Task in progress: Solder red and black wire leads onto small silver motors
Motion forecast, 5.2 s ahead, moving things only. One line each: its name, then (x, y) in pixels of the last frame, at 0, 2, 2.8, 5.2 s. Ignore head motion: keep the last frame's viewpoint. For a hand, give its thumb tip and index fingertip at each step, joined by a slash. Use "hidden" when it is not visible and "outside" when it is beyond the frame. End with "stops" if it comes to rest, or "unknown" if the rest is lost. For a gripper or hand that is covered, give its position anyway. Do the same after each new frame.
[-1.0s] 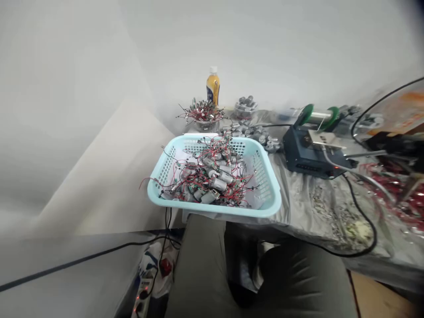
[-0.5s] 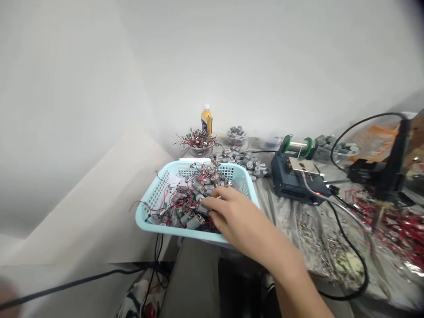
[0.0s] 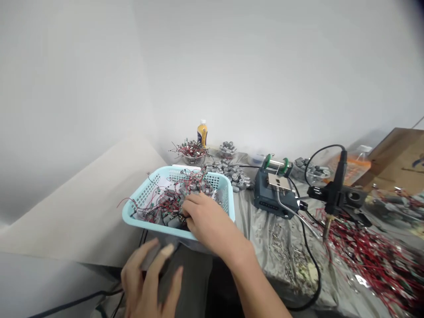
small silver motor with red lead: hidden outside (257, 243) (252, 228)
right hand: (192, 213)/(184, 215) outside (350, 284)/(331, 280) unknown

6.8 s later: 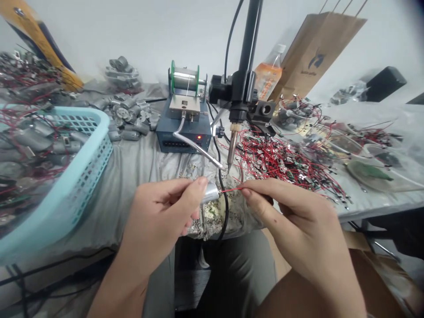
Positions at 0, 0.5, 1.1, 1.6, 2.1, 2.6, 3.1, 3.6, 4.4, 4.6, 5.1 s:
small silver motor with red lead: (210, 193) (212, 194) (205, 178) (202, 178) (204, 178) (204, 177) (205, 178) (206, 177) (206, 179) (207, 177) (211, 174)
black wire lead tangled with red wire: hidden hidden hidden hidden (300, 124) (324, 96) (325, 106) (420, 35) outside (334, 155) (262, 164)
left hand: (205, 180)/(198, 216) (205, 184)/(203, 209) (205, 184)/(200, 175) (203, 182)/(203, 174) (202, 183)/(200, 173) (205, 182)/(201, 172) (206, 184)/(201, 173) (207, 184)/(202, 173) (207, 185)/(204, 174) (207, 184)/(206, 173) (209, 180)/(214, 172)
right hand: (247, 190)/(237, 195) (256, 197)/(244, 204) (283, 143)/(272, 146) (264, 142)/(267, 142) (286, 127)/(285, 129) (338, 101)/(317, 100) (361, 98)/(332, 101) outside/(408, 52) outside (366, 161)/(379, 156) (266, 168)/(268, 164)

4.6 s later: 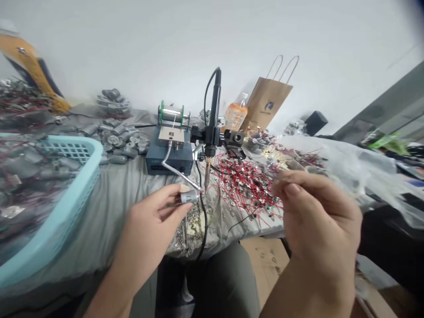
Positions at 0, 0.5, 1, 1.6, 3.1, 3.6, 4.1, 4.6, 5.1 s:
black wire lead tangled with red wire: (268, 179) (231, 184) (230, 185) (227, 188) (221, 191) stops
left hand: (189, 203)/(188, 193) (190, 199)/(194, 192) (192, 197)/(193, 187) (191, 196)/(194, 189) (192, 197)/(192, 191) (191, 198)/(191, 188) (189, 199)/(192, 187) (191, 200)/(196, 187) (189, 200)/(191, 189)
right hand: (284, 183)/(286, 180) (234, 187)/(235, 184) (238, 189)/(235, 186) (235, 189)/(233, 187) (226, 194)/(223, 193) stops

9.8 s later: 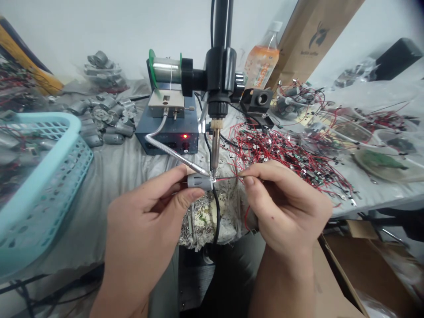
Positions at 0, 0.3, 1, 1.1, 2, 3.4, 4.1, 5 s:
left hand: (194, 183)/(194, 170) (196, 182)/(198, 166) (196, 180)/(202, 163) (196, 180)/(201, 161) (195, 184)/(198, 170) (192, 182)/(196, 168) (192, 182)/(193, 169) (191, 183)/(191, 168)
right hand: (245, 178)/(239, 181) (246, 178)/(237, 179) (245, 176)/(238, 176) (246, 176)/(239, 175) (244, 177)/(239, 179) (249, 173)/(242, 173) (248, 178)/(243, 180) (245, 179)/(240, 180)

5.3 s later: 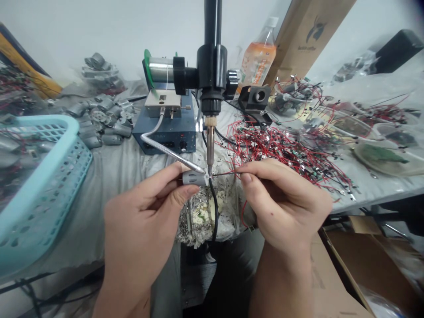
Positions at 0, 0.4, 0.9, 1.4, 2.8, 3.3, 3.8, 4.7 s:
small silver motor with red lead: (194, 178) (195, 177) (195, 176) (194, 174) (192, 170) stops
left hand: (190, 182)/(188, 166) (191, 181)/(189, 165) (191, 181)/(193, 163) (193, 178)/(196, 164) (196, 175)/(204, 163) stops

